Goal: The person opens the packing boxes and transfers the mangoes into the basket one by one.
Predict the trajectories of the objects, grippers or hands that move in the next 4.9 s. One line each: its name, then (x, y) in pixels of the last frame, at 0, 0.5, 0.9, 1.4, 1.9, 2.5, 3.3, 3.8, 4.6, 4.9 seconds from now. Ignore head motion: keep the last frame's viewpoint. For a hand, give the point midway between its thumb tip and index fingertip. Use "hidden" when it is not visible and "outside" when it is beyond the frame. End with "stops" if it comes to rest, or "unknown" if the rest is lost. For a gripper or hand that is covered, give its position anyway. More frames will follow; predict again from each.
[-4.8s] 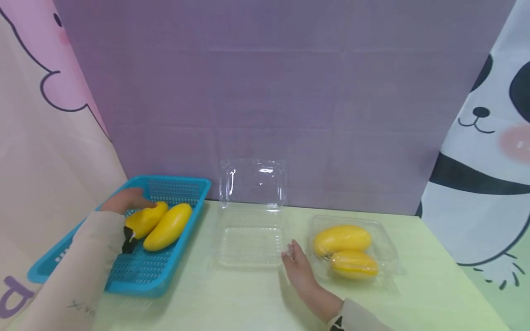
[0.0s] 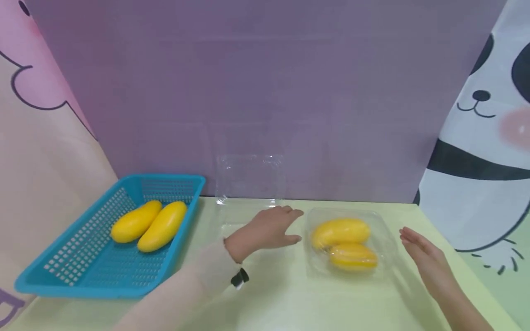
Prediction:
left hand: (302, 226) (317, 237) (328, 244) (330, 244) (333, 247) (334, 243) (337, 250) (341, 249) stops
right hand: (405, 231) (399, 244) (396, 251) (392, 251) stops

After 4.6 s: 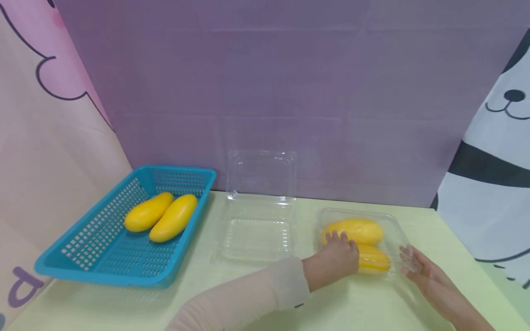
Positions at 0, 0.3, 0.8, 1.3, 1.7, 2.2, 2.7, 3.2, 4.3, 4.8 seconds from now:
left hand: (353, 250) (352, 250) (353, 251) (351, 251) (351, 251) (345, 260) (376, 266) (392, 266) (406, 264) (402, 265)

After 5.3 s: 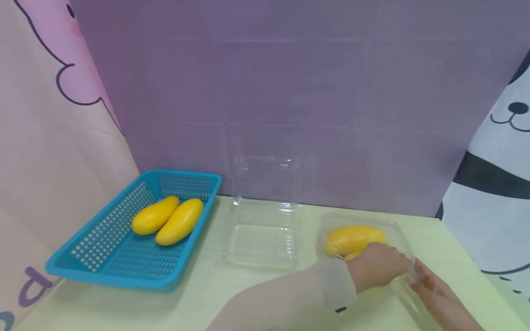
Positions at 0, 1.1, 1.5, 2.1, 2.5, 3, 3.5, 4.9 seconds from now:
clear plastic clamshell box: (367, 250) (367, 248) (368, 245) (366, 243) (366, 239) (366, 234) (365, 231) (360, 229)
left hand: (399, 272) (357, 253) (354, 238) (347, 208) (340, 193) (333, 186) (327, 192) (322, 213)

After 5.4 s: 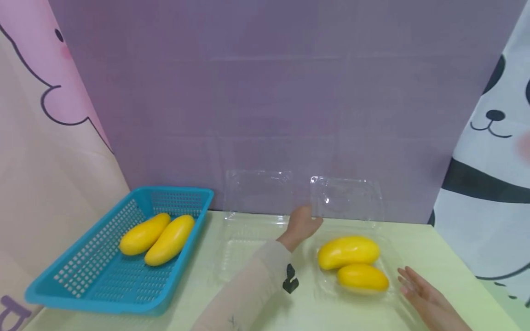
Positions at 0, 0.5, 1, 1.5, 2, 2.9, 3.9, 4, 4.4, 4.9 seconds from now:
large yellow mango: (349, 251) (349, 251) (349, 251) (349, 251) (350, 250) (356, 242) (322, 220) (316, 219) (278, 213) (231, 206)
left hand: (320, 213) (340, 223) (344, 245) (344, 254) (346, 251) (354, 242) (317, 223) (313, 222) (275, 213) (227, 205)

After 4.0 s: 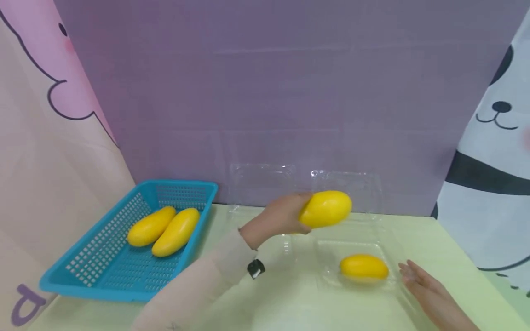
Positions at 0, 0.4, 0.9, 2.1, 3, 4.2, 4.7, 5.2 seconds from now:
large yellow mango: (319, 211) (281, 206) (235, 199) (186, 208) (154, 239) (138, 272) stops
left hand: (315, 215) (278, 207) (231, 198) (184, 207) (148, 238) (134, 264) (136, 266) unknown

